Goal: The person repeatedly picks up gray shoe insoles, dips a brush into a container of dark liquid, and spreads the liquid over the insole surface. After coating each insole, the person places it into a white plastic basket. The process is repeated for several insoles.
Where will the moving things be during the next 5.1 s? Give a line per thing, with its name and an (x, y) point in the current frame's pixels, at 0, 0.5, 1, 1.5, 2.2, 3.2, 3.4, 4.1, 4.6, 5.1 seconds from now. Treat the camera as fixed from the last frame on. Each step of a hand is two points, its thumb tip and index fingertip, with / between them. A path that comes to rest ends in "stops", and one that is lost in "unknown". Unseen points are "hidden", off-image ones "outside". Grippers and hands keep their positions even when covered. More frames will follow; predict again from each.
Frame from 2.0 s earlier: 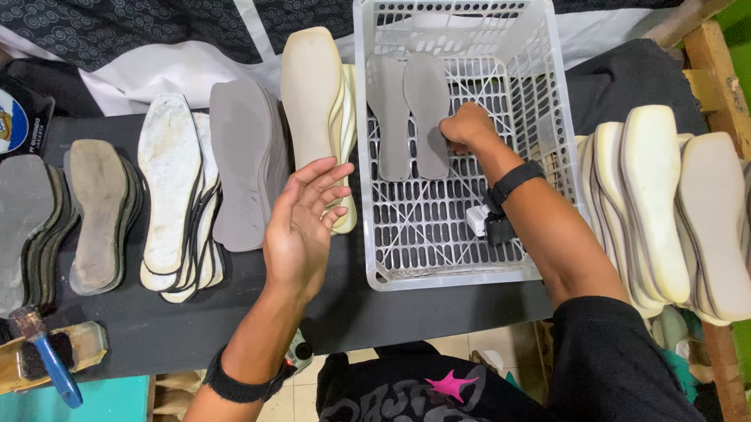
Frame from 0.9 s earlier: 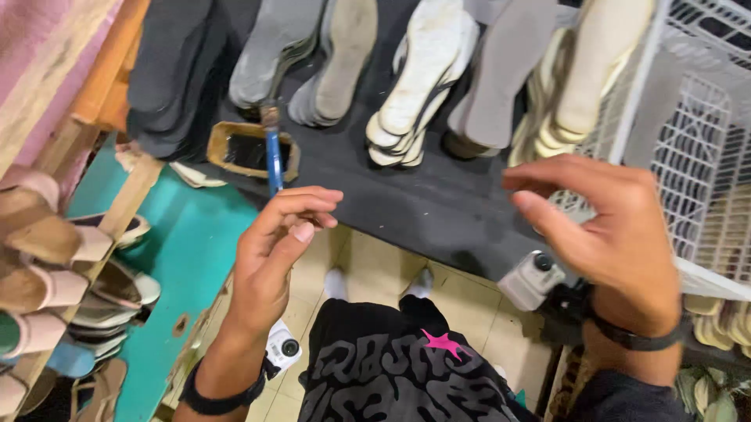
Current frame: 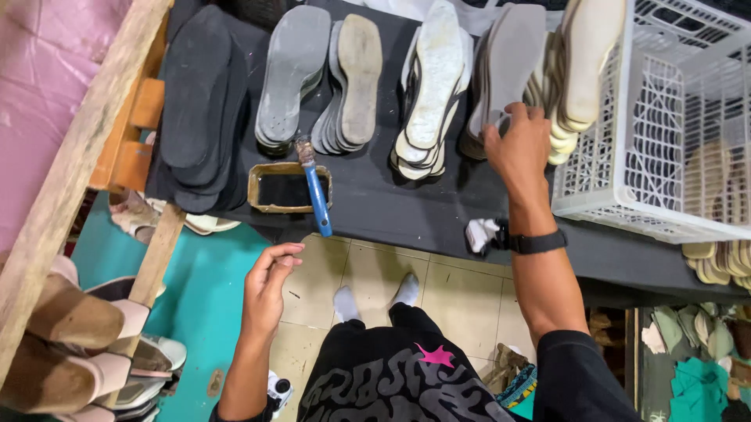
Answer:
gray shoe insole: (512, 68) (510, 66) (394, 80) (266, 191) (256, 231) (264, 235) stops
blue-handled brush: (315, 189) (315, 189) (315, 189) (315, 189) (322, 177) (329, 185) (320, 188) (342, 167) (330, 198) (327, 193)
left hand: (290, 258)/(299, 249) (297, 241)/(305, 230) (314, 220)/(312, 203) (277, 208)/(298, 199) (262, 251)/(283, 242) (263, 253)/(280, 242) (264, 253)/(285, 245) (266, 251)/(287, 243) (264, 252)/(272, 231) (215, 257)/(278, 237)
right hand: (492, 124)/(510, 105) (495, 123)/(536, 102) (436, 174)/(462, 147) (331, 262)/(340, 228) (348, 225)/(315, 207) (321, 198)/(310, 186) (317, 204)/(303, 192) (342, 183)/(342, 169) (332, 208)/(327, 198) (327, 211)/(321, 199)

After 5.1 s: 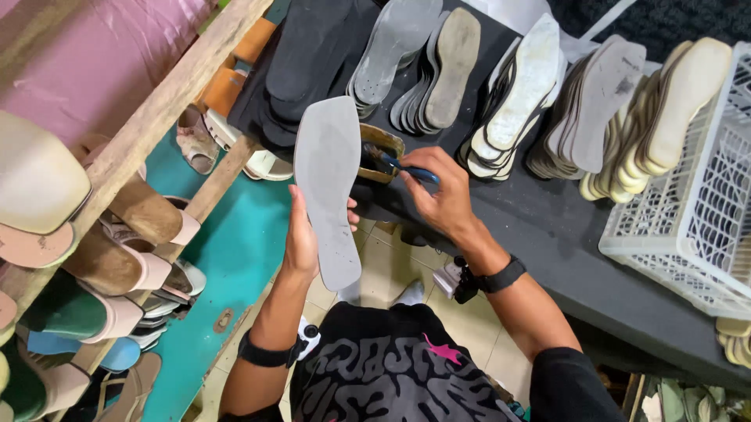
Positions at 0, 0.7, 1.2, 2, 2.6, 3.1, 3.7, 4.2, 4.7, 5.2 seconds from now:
gray shoe insole: (329, 190) (351, 195) (380, 187) (519, 191) (561, 203) (558, 189) (567, 179) (564, 147) (570, 168) (566, 201)
blue-handled brush: (401, 165) (418, 168) (460, 159) (680, 174) (696, 211) (679, 242) (679, 278) (674, 293) outside (735, 191)
left hand: (288, 192)/(344, 194) (314, 190)/(361, 182) (347, 173)/(392, 171) (499, 172)/(531, 191) (542, 188)/(563, 207) (537, 180)/(558, 189) (549, 168)/(573, 174) (541, 142)/(565, 141) (547, 159)/(573, 163) (545, 188)/(572, 190)
right hand: (402, 179)/(403, 165) (415, 177)/(418, 166) (460, 165)/(461, 154) (654, 194)/(681, 191) (663, 230)/(687, 223) (642, 257)/(666, 252) (639, 297)/(659, 285) (631, 308)/(648, 299) outside (712, 198)/(738, 194)

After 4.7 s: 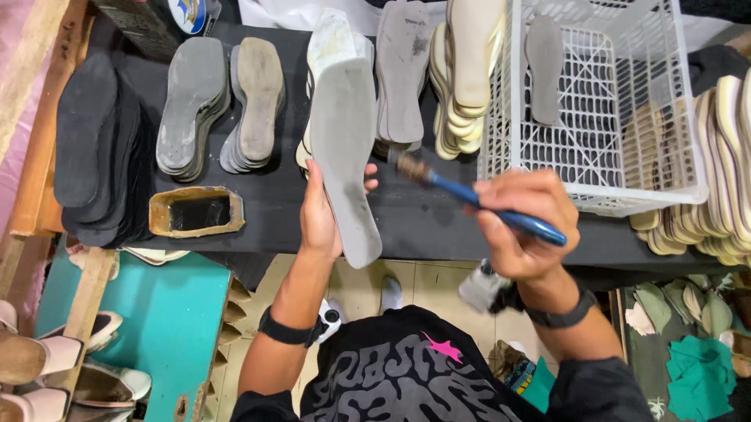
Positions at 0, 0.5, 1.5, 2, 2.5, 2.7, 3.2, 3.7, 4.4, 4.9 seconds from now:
gray shoe insole: (344, 158) (366, 186) (352, 181) (340, 168) (330, 158) (345, 168) (363, 186) (366, 190) (357, 185) (370, 197)
blue-handled brush: (472, 197) (418, 143) (374, 225) (379, 259) (408, 300) (452, 232) (403, 178) (403, 226) (386, 263) (436, 146)
left hand: (305, 163)/(354, 149) (334, 185)/(371, 173) (312, 179)/(363, 184) (296, 172)/(352, 165) (282, 168)/(341, 154) (293, 171)/(353, 159) (324, 176)/(375, 179) (325, 173)/(375, 177) (315, 172)/(364, 172) (331, 181)/(375, 180)
right hand: (483, 205)/(492, 196) (419, 152)/(426, 143) (382, 242)/(380, 237) (389, 280)/(383, 275) (416, 315)/(410, 308) (456, 245)/(463, 237) (411, 190)/(404, 188) (410, 236)/(404, 225) (396, 278)/(389, 268) (437, 153)/(443, 140)

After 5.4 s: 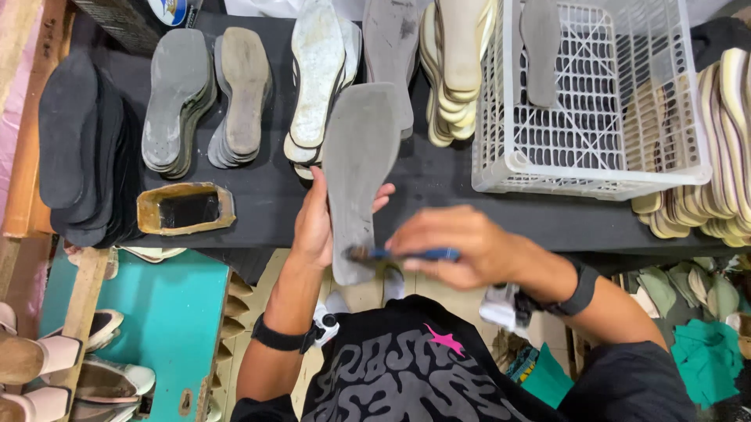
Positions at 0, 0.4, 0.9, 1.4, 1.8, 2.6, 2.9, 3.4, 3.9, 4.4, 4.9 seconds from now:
gray shoe insole: (357, 178) (378, 186) (379, 164) (408, 179) (397, 178) (386, 153) (344, 145) (354, 160) (331, 185) (321, 195) (262, 178)
blue-handled brush: (401, 254) (461, 132) (445, 245) (513, 117) (465, 173) (446, 157) (405, 267) (418, 191) (387, 283) (359, 248) (335, 301)
left hand: (309, 169)/(363, 161) (340, 171)/(384, 171) (339, 153)/(376, 146) (370, 160)/(407, 160) (365, 165)/(397, 165) (354, 136)/(393, 139) (298, 137)/(350, 133) (311, 154)/(356, 146) (284, 183)/(334, 172) (278, 203)/(325, 187) (213, 206)/(272, 178)
right hand: (409, 270)/(402, 257) (453, 142)/(462, 123) (446, 269)/(436, 258) (495, 128)/(502, 114) (455, 199)/(454, 186) (441, 178)/(441, 169) (402, 287)/(401, 277) (419, 194)/(422, 180) (397, 293)/(393, 285) (377, 250)/(376, 241) (365, 314)/(363, 307)

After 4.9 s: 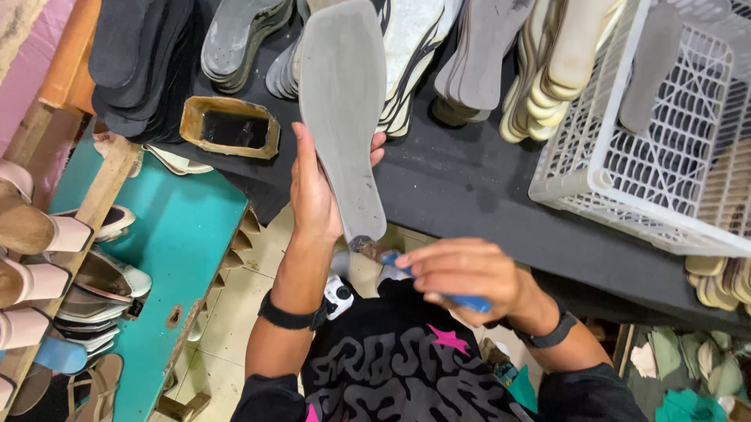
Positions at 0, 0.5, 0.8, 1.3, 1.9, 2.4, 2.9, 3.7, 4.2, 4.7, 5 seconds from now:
gray shoe insole: (345, 115) (319, 120) (313, 131) (265, 115) (175, 182) (179, 180) (242, 172) (579, 226) (691, 251) outside outside
blue-handled brush: (417, 272) (388, 223) (355, 183) (379, 238) (263, 133) (274, 132) (264, 129) (248, 124) stops
left hand: (289, 128)/(352, 119) (260, 117)/(326, 113) (260, 120)/(322, 124) (207, 114)/(277, 106) (109, 190)/(166, 163) (115, 182)/(174, 158) (175, 162)/(241, 151) (561, 189)/(588, 208) (682, 219)/(692, 227) (705, 152)/(723, 160) (611, 130)/(623, 138)
right hand: (422, 292)/(424, 284) (365, 231)/(370, 220) (322, 200)/(323, 189) (360, 237)/(356, 226) (247, 169)/(213, 142) (259, 181)/(233, 143) (284, 197)/(277, 153) (598, 252)/(603, 236) (722, 272)/(712, 264) outside outside

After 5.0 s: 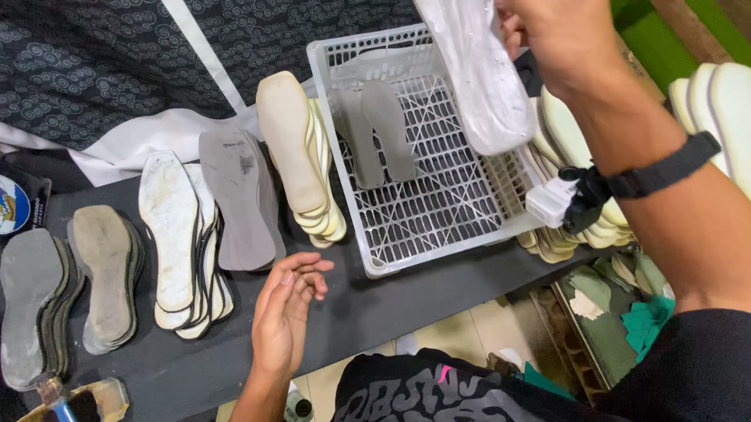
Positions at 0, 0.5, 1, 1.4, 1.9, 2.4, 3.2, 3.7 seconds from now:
gray shoe insole: (475, 59) (406, 82) (413, 121) (411, 126) (410, 119) (417, 125) stops
left hand: (287, 272)/(314, 256) (262, 259)/(288, 250) (262, 245)/(294, 242) (268, 240)/(297, 239) (301, 223)/(314, 213) (297, 216)/(294, 190) (196, 362)/(192, 346) (242, 277)/(229, 257)
right hand: outside/(502, 5) (421, 71)/(422, 80) (425, 121)/(426, 122) (421, 123)/(423, 125) (424, 108)/(428, 109) (406, 91)/(398, 72) (255, 340)/(250, 319) (249, 261)/(268, 241)

